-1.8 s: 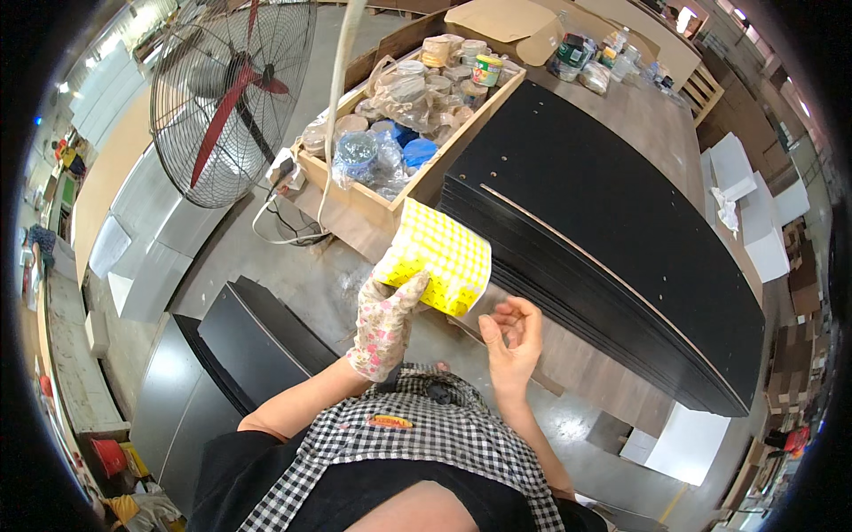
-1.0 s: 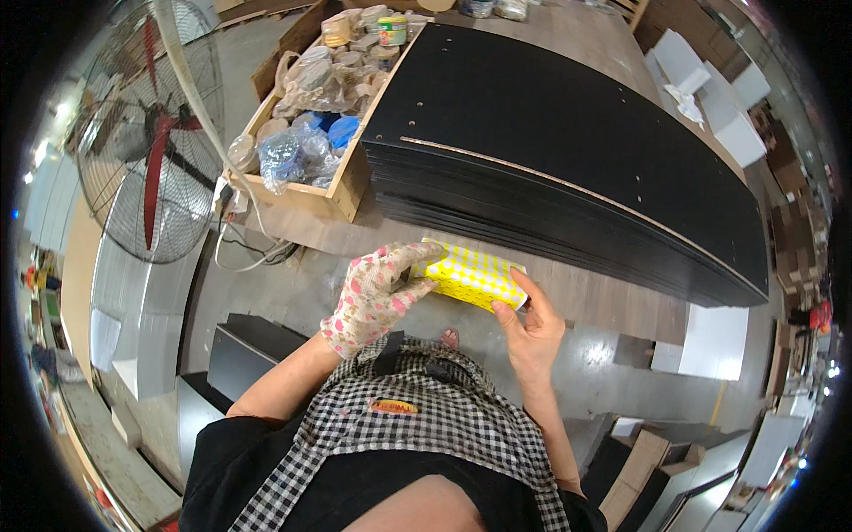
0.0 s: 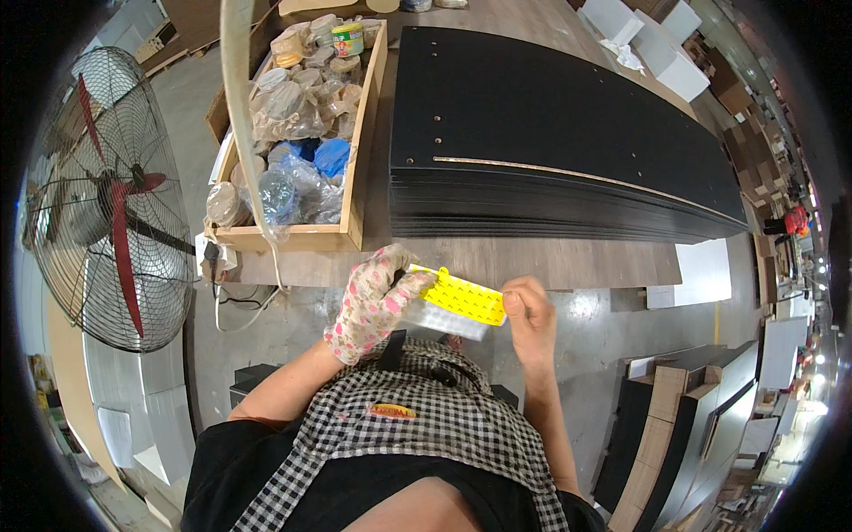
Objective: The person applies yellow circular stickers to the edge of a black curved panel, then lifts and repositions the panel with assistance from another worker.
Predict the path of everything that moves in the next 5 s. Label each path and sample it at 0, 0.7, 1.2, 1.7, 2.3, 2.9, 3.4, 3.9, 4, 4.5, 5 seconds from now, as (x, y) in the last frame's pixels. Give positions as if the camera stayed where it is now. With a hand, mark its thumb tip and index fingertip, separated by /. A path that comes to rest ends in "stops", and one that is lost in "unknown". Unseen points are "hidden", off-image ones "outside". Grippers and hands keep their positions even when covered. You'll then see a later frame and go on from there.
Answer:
yellow sticker sheet: (455, 301) (447, 315) (414, 308) (416, 303) (417, 310) (415, 311) (439, 284) (431, 275) (428, 278) (424, 271) (431, 279)
round yellow sticker: hidden hidden (392, 192) (386, 170) (385, 169) (342, 169) stops
left hand: (425, 278)/(414, 271) (418, 306)/(410, 296) (391, 295)/(384, 281) (395, 291)/(393, 275) (400, 297)/(396, 285) (389, 294)/(384, 283) (396, 272)/(390, 259) (389, 279)/(388, 251) (387, 282)/(387, 257) (386, 287)/(384, 256) (390, 285)/(382, 269)
right hand: (500, 291)/(503, 288) (455, 288)/(461, 286) (412, 187)/(417, 188) (411, 174)/(414, 176) (408, 174)/(416, 177) (444, 163)/(447, 154) (481, 287)/(495, 264) (469, 292)/(475, 275) (465, 294)/(469, 276) (470, 294)/(472, 275) (472, 288)/(475, 281)

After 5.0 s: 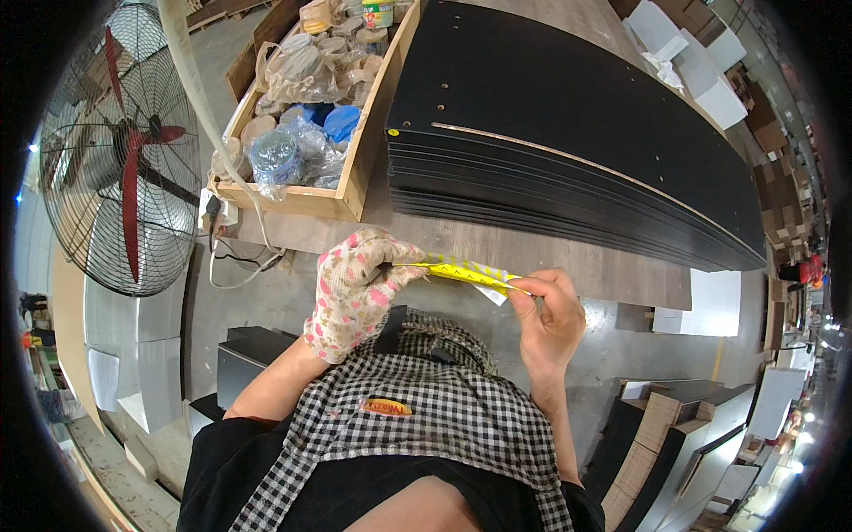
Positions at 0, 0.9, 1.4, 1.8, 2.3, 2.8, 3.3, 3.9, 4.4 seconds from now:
yellow sticker sheet: (467, 275) (457, 275) (450, 279) (445, 280) (448, 287) (443, 301) (455, 294) (457, 277) (431, 312)
round yellow sticker: hidden hidden hidden hidden hidden hidden hidden (469, 301) (490, 199)
left hand: (419, 275)/(413, 255) (445, 272)/(433, 238) (427, 271)/(427, 260) (417, 255)/(415, 250) (448, 299)/(443, 271) (425, 304)/(441, 285) (434, 302)/(459, 275) (421, 292)/(455, 277) (418, 304)/(424, 286)
right hand: (510, 291)/(514, 284) (502, 282)/(507, 280) (489, 285)/(499, 278) (494, 273)/(492, 274) (479, 292)/(483, 274) (463, 313)/(470, 289) (483, 303)/(493, 285) (479, 303)/(471, 306) (495, 211)/(506, 206)

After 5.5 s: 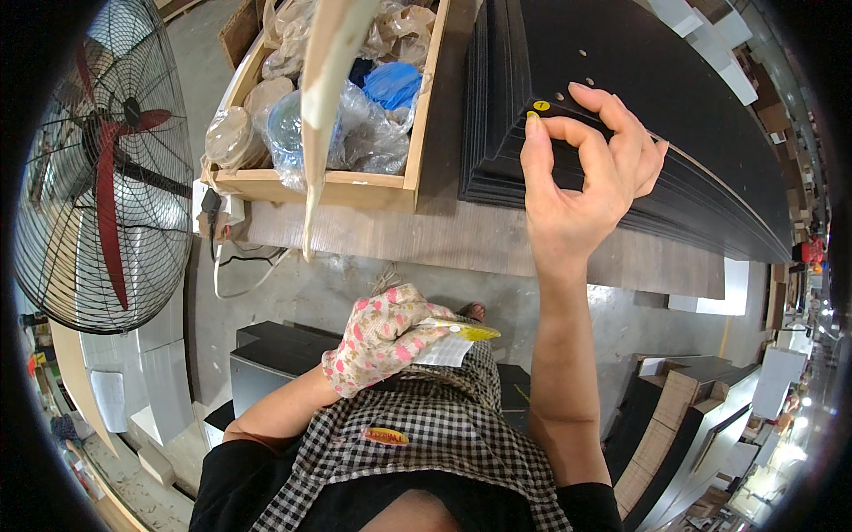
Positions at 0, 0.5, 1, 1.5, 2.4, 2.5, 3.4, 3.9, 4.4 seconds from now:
yellow sticker sheet: (453, 340) (458, 339) (469, 318) (511, 279) (475, 358) (470, 351) (450, 347) (456, 351) (465, 340)
round yellow sticker: (531, 114) (530, 111) (602, 170) stops
round yellow sticker: hidden hidden hidden hidden (584, 277) (596, 258) (590, 178) (594, 175) (598, 183)
left hand: (437, 339)/(449, 318) (442, 334)/(447, 317) (451, 299)/(448, 281) (501, 290)/(492, 267) (460, 348)/(472, 337) (445, 342)/(471, 337) (429, 341)/(441, 320) (445, 348)/(434, 331) (441, 320)/(462, 311)
right hand: (528, 128)/(542, 137) (542, 119)/(570, 129) (584, 215)/(594, 209) (529, 301)/(549, 301) (573, 282)/(581, 279) (578, 263)/(596, 261) (572, 183)/(590, 189) (582, 182)/(601, 188) (631, 203)/(642, 214)

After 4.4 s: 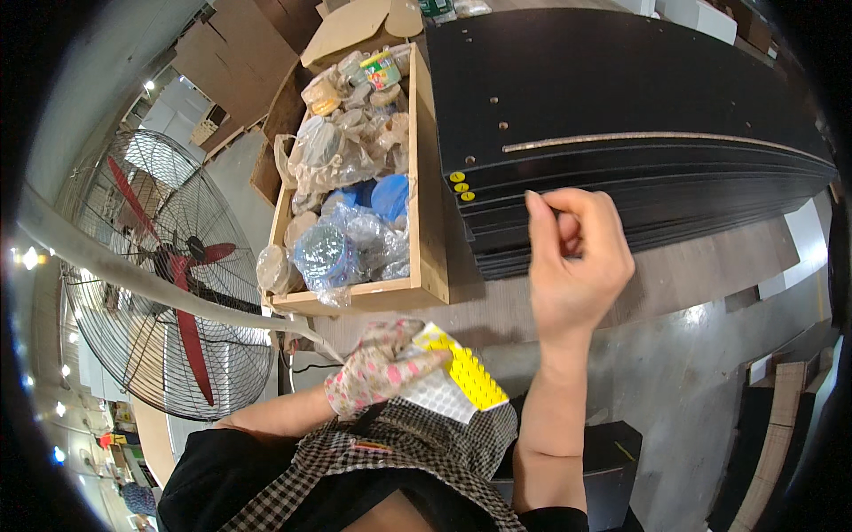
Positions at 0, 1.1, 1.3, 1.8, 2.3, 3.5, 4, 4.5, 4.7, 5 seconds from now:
yellow sticker sheet: (457, 376) (451, 368) (452, 369) (451, 361) (443, 363) stops
left hand: (433, 362)/(446, 350) (428, 364)/(430, 344) (431, 365)/(431, 346) (416, 352)/(433, 341) (405, 354)/(424, 344) (417, 346)/(419, 334) (418, 345)/(414, 336) (418, 350)/(415, 337) (418, 354)/(431, 337) (414, 344)/(410, 338)
right hand: (535, 203)/(546, 208) (478, 227)/(485, 223) (480, 226)/(496, 229) (478, 340)/(482, 333) (487, 252)/(491, 249) (477, 352)/(482, 346) (487, 249)/(493, 247) (495, 237)/(515, 251) (495, 306)/(498, 303) (485, 356)/(488, 351)

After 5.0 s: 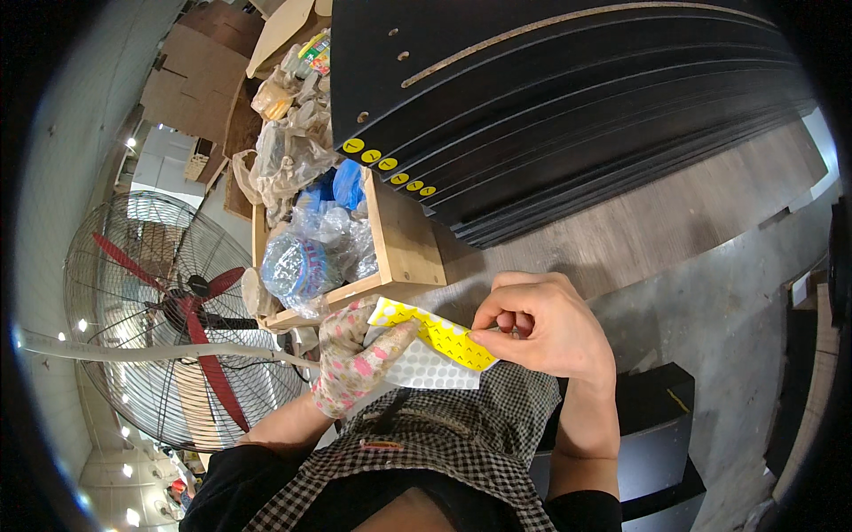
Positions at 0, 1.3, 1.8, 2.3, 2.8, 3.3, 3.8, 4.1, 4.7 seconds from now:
yellow sticker sheet: (434, 347) (444, 349) (446, 348) (445, 348) (456, 352) (452, 349) stops
round yellow sticker: hidden hidden (511, 318) (461, 209) (472, 206) (461, 204) stops
round yellow sticker: hidden hidden hidden hidden hidden hidden hidden (501, 269) (458, 220)
left hand: (402, 330)/(398, 323) (413, 332)/(412, 319) (415, 330)/(413, 321) (420, 335)/(415, 326) (425, 337)/(424, 319) (420, 325)/(420, 313) (408, 322)/(409, 313) (413, 322)/(413, 311) (419, 328)/(418, 321)
right hand: (480, 330)/(482, 324) (484, 296)/(486, 287) (511, 316)/(522, 309) (480, 218)/(489, 215) (496, 206)/(520, 216) (514, 352)/(519, 343) (502, 339)/(512, 335) (506, 273)/(519, 273) (470, 225)/(482, 226)

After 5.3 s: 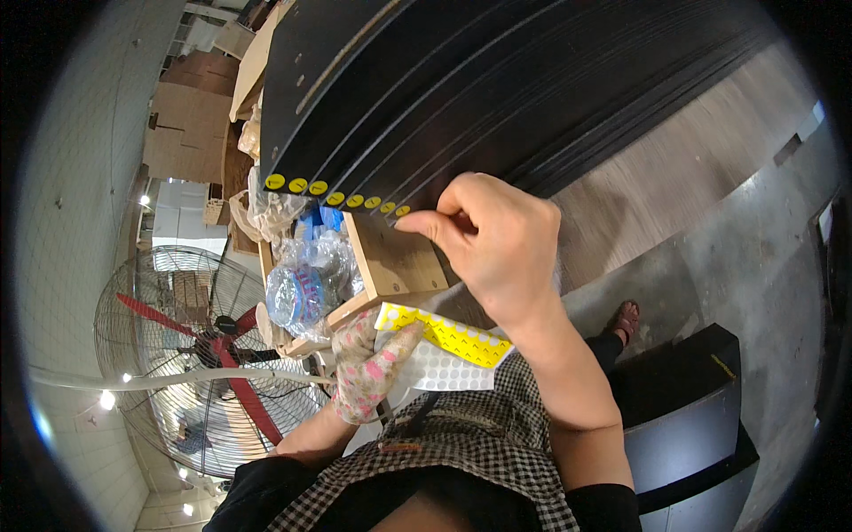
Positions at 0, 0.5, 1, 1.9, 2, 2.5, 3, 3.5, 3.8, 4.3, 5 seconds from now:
yellow sticker sheet: (446, 348) (438, 345) (436, 346) (446, 346) (448, 351) (444, 353) (451, 341) (485, 346) (498, 353) (512, 352) (534, 374)
round yellow sticker: hidden hidden (433, 244) (414, 222) (413, 213) stops
left hand: (412, 330)/(410, 317) (402, 324)/(403, 312) (399, 322)/(396, 313) (414, 330)/(413, 320) (416, 334)/(414, 321) (416, 335)/(417, 321) (422, 320)/(427, 311) (458, 335)/(465, 320) (468, 335)/(476, 327) (460, 335)/(466, 303) (447, 371)/(460, 300)
right hand: (420, 213)/(457, 217) (506, 344)/(516, 335) (449, 246)/(455, 245) (436, 215)/(458, 218) (437, 214)/(467, 216) (429, 204)/(465, 208) (405, 183)/(466, 187) (536, 367)/(545, 353) (550, 386)/(569, 339) (594, 374)/(587, 372) (604, 405)/(606, 403)

